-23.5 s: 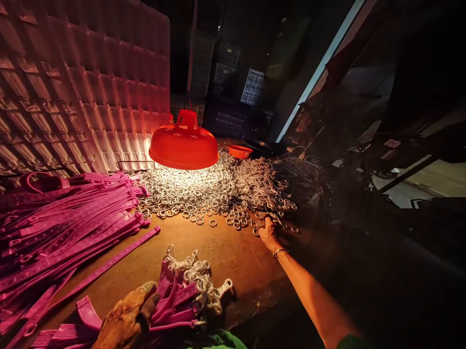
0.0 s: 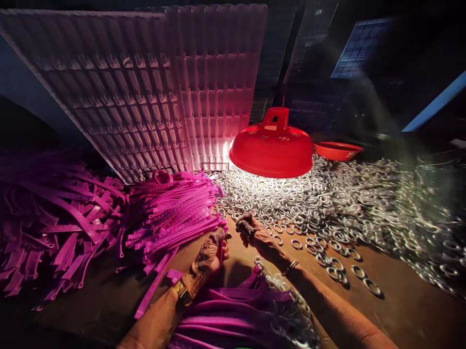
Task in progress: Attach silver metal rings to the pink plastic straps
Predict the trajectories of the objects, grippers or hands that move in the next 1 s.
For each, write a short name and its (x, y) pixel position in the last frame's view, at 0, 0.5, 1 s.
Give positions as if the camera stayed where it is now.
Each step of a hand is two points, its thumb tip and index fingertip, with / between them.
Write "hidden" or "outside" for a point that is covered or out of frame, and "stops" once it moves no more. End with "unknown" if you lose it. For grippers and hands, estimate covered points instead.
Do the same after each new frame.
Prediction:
silver metal ring: (244, 226) (239, 236) (242, 235)
right hand: (239, 223)/(240, 223) (236, 238)/(240, 240) (239, 241)/(240, 244)

